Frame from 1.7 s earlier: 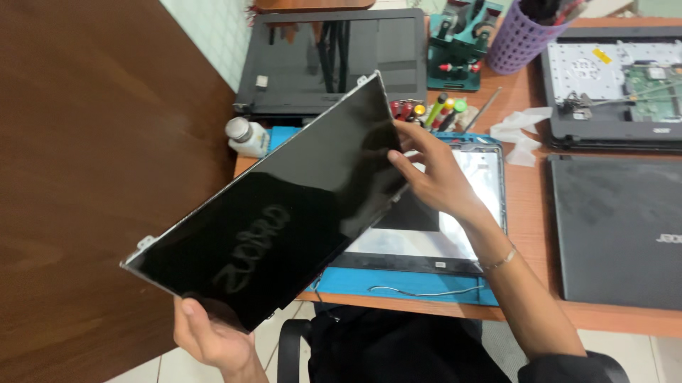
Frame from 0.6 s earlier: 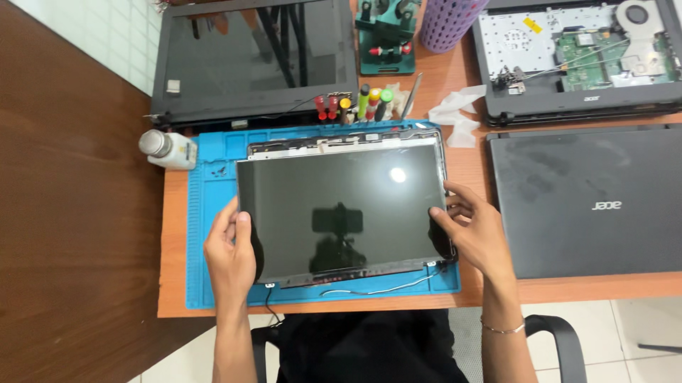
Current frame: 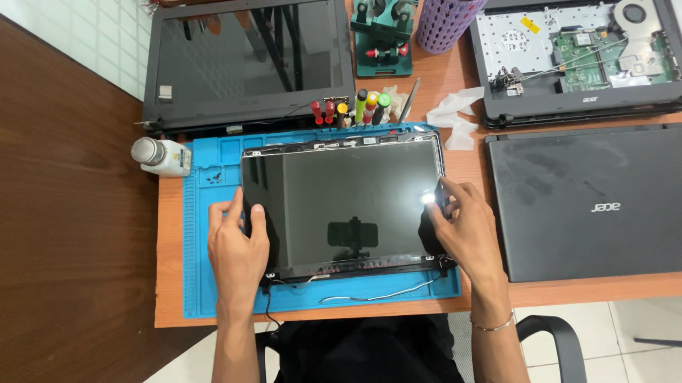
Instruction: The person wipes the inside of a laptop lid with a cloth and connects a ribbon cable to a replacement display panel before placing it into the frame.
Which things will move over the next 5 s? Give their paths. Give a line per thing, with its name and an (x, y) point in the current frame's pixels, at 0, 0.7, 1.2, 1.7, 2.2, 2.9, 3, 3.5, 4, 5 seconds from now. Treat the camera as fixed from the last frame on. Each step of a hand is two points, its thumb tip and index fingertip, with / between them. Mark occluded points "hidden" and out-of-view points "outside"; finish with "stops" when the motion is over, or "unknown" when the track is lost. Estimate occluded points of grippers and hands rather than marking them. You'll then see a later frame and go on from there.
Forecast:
thin display cable: (270, 292) (270, 292) (270, 292) (270, 292) (270, 292) (276, 286) (276, 286) (278, 286) (284, 283) (290, 285)
left hand: (258, 206)/(242, 186) (270, 209)/(248, 194) (273, 213)/(248, 197) (250, 213)/(241, 193) (239, 230)/(242, 208) (262, 294)/(261, 285) (262, 294)/(263, 285) (263, 296)/(266, 284) (264, 300)/(272, 282) (288, 307)/(284, 289)
right hand: (429, 204)/(440, 178) (429, 203)/(438, 178) (426, 201)/(436, 179) (423, 202)/(434, 180) (418, 205)/(434, 175) (304, 294)/(305, 286) (304, 293)/(306, 285) (304, 290)/(305, 283) (306, 291)/(308, 282) (310, 292)/(310, 285)

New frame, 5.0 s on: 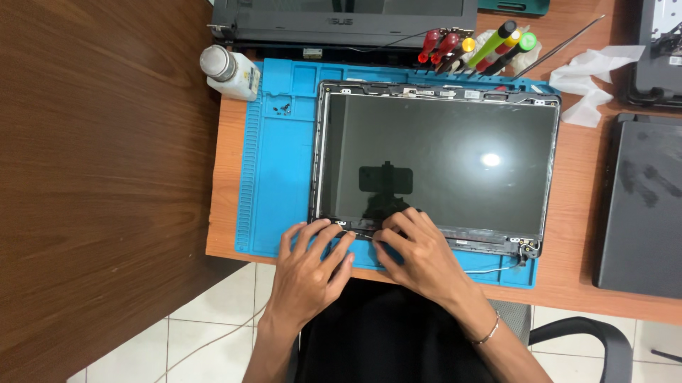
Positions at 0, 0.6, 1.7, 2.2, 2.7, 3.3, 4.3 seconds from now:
thin display cable: (357, 234) (362, 232) (363, 232) (366, 232) (366, 232) (364, 232) (373, 234)
right hand: (378, 247)/(380, 239) (377, 244)/(380, 236) (374, 243)/(376, 235) (381, 252)/(375, 235) (379, 256)/(372, 239) (381, 256)/(373, 236) (400, 258)/(395, 239)

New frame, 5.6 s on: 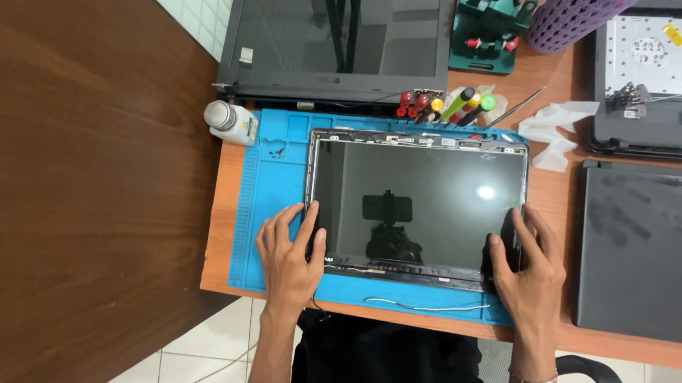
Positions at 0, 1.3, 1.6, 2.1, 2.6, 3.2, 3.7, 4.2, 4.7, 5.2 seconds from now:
thin display cable: (332, 267) (332, 267) (332, 267) (332, 267) (332, 267) (332, 267) (354, 263) (344, 259) (343, 259) (338, 258)
left hand: (323, 231)/(317, 203) (314, 210)/(304, 187) (313, 209)/(304, 186) (314, 209)/(303, 192) (316, 203)/(306, 187) (320, 207)/(311, 186) (346, 272)/(343, 264) (348, 280)/(350, 264) stops
right hand: (494, 238)/(516, 209) (519, 220)/(537, 195) (516, 223)/(532, 198) (513, 223)/(528, 200) (516, 221)/(531, 201) (503, 218)/(522, 205) (382, 287)/(368, 267) (380, 289)/(366, 264) stops

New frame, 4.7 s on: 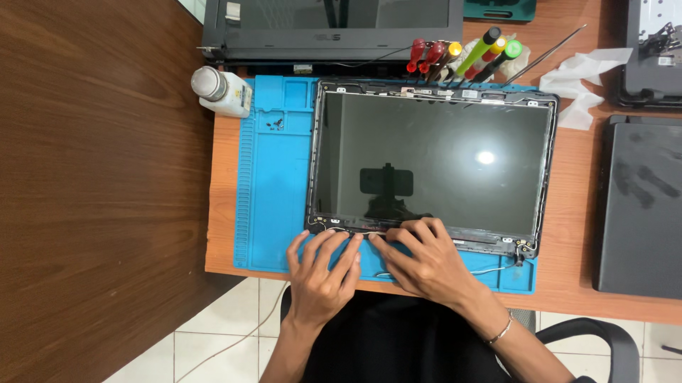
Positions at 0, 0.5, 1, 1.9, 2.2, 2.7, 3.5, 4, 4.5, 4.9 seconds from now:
thin display cable: (352, 232) (347, 231) (344, 230) (340, 231) (342, 232) (341, 233) (346, 231) (347, 233) (342, 232) (330, 233)
left hand: (356, 255)/(359, 235) (354, 256)/(353, 237) (355, 256)/(353, 236) (352, 256)/(349, 232) (351, 258)/(353, 238) (353, 256)/(354, 237) (360, 257)/(360, 236) (362, 260)/(367, 237) (332, 258)/(330, 241) (326, 256)/(314, 246)
right hand: (388, 261)/(373, 234) (387, 260)/(373, 232) (388, 259)/(371, 231) (389, 261)/(370, 233) (387, 260)/(369, 231) (387, 262)/(367, 235) (394, 264)/(379, 240) (396, 263)/(382, 237) (387, 262)/(367, 235) (366, 263)/(346, 234)

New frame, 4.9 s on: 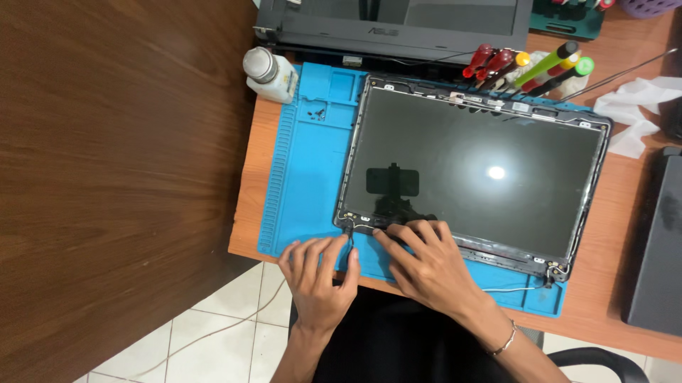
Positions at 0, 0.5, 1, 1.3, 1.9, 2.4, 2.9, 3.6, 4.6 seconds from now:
thin display cable: (356, 228) (354, 230) (355, 228) (353, 229) (352, 229) (349, 233) (349, 234) (355, 233) (361, 247)
left hand: (353, 250)/(343, 238) (352, 250)/(347, 241) (342, 243)/(339, 233) (343, 245)/(342, 234) (350, 242)/(348, 237) (350, 254)/(342, 241) (349, 252)/(345, 242) (357, 260)/(356, 245) (333, 254)/(351, 244)
right hand: (392, 263)/(378, 231) (381, 249)/(364, 223) (386, 249)/(361, 226) (383, 250)/(359, 224) (381, 251)/(357, 226) (383, 253)/(358, 224) (383, 252)/(357, 226) (380, 254)/(366, 232) (373, 269)/(379, 258)

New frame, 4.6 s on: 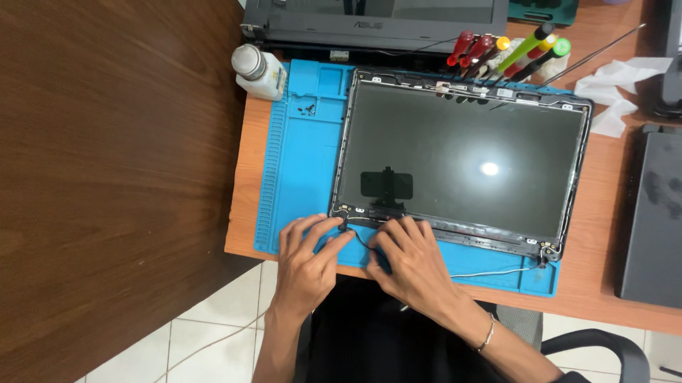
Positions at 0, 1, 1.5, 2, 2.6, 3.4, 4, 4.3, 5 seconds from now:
glossy black display panel: (460, 161) (456, 165) (443, 162) (430, 167) (407, 155) stops
black laptop lid with hinges: (460, 161) (456, 165) (442, 163) (429, 167) (406, 152) stops
black Acer screen bezel: (670, 74) (670, 74) (670, 74) (670, 74) (670, 74) (670, 74) outside outside outside
left hand: (331, 246)/(349, 235) (349, 178)/(342, 171) (350, 175)/(342, 171) (348, 174)/(338, 169) (480, 177)/(467, 185) outside outside outside outside
right hand: (372, 258)/(376, 247) (554, 218)/(582, 196) (566, 213)/(588, 192) (568, 218)/(589, 197) (630, 236)/(619, 231) outside outside outside outside

